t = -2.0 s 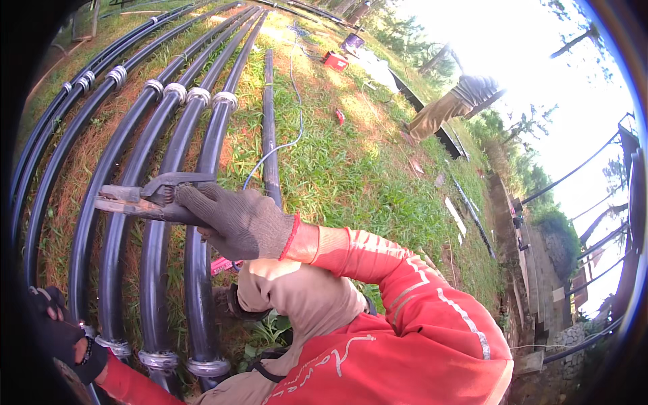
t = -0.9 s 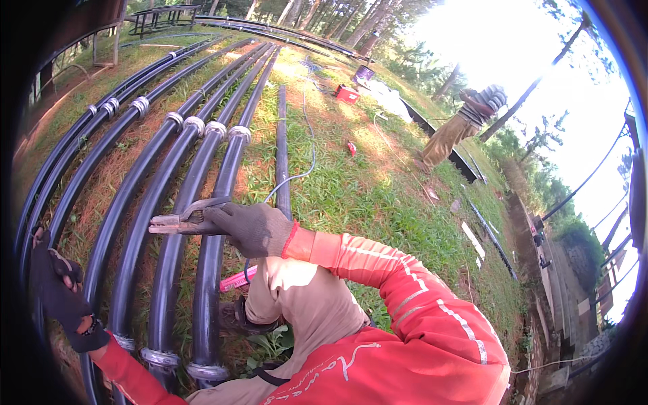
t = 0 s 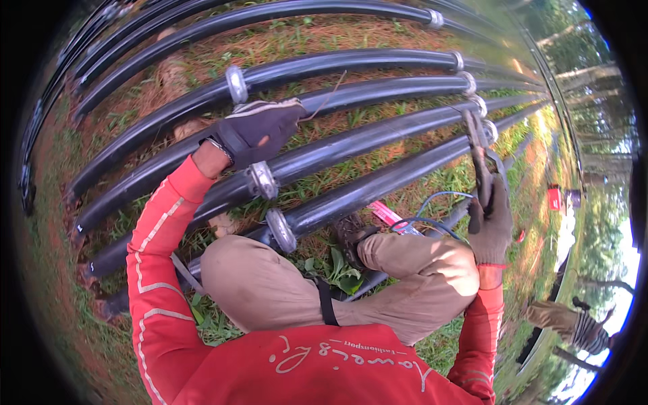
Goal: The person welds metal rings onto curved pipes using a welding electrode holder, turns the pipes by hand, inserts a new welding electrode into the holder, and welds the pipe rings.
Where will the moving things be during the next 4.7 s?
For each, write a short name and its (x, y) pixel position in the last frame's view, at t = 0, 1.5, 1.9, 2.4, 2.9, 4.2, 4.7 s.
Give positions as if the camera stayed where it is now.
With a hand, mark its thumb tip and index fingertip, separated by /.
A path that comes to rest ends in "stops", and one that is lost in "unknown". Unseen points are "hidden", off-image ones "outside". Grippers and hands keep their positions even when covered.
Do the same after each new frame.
welding electrode holder: (481, 157) (433, 103) (279, 80) (240, 66) stops
thin bent welding filler rod: (326, 99) hidden hidden hidden (205, 104) stops
left hand: (284, 124)/(298, 107) (199, 137)/(205, 143) (201, 141)/(205, 144) (204, 127)/(208, 126) (214, 128)/(214, 124) (218, 130)/(214, 119) (221, 127)/(214, 119)
right hand: (479, 203)/(497, 177) (447, 164)/(461, 124) (324, 119)/(313, 75) (276, 87)/(260, 58) (276, 89)/(261, 60) (279, 88)/(270, 59) (279, 90)/(265, 61)

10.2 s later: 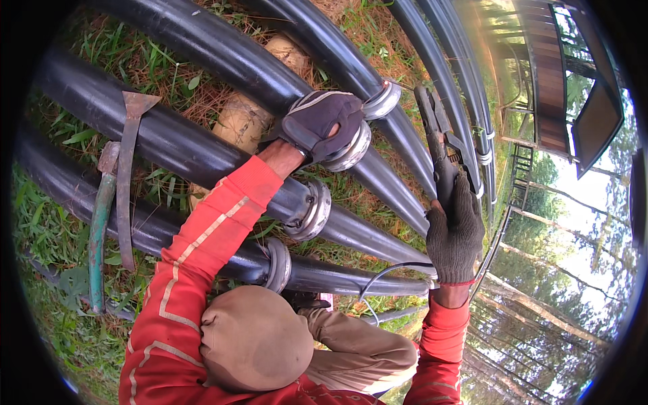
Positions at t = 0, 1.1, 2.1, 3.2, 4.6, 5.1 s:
welding electrode holder: (441, 144) (446, 142) (436, 145) (426, 164) stops
thin bent welding filler rod: (372, 95) (372, 94) (367, 93) (349, 103) stops
left hand: (362, 115)/(356, 118) (353, 118)/(357, 108) (358, 112)/(353, 115) (334, 120)/(329, 123) (342, 122)/(330, 127) (340, 123)/(332, 127)
right hand: (438, 204)/(460, 174) (440, 206)/(463, 177) (432, 205)/(455, 175) (427, 227)/(448, 195) stops

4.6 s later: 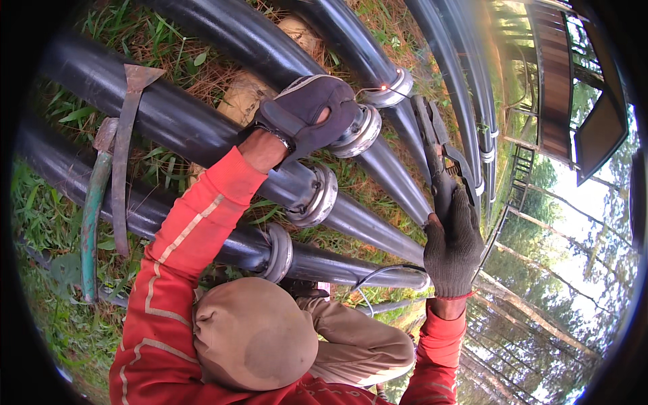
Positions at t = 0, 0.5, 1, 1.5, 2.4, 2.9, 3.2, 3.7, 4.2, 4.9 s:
welding electrode holder: (437, 156) (433, 154) (437, 153) (433, 155) (434, 155) (433, 153) (432, 154) (436, 158) (476, 311) outside
thin bent welding filler rod: (366, 90) (363, 90) (362, 93) (362, 92) (363, 88) (364, 86) (361, 86) (348, 41) (432, 23) hidden
left hand: (355, 106)/(341, 111) (351, 107)/(342, 111) (351, 107)/(343, 115) (352, 105)/(343, 115) (355, 101)/(348, 119) (354, 106)/(348, 117) (350, 106)/(348, 111) (301, 67)/(308, 60) (404, 42)/(383, 36) unknown
right hand: (436, 219)/(458, 189) (433, 219)/(455, 186) (433, 217)/(455, 186) (432, 219)/(454, 188) (431, 219)/(455, 189) (430, 216)/(453, 185) (429, 215)/(451, 184) (429, 224)/(459, 194) (457, 341)/(473, 327) outside

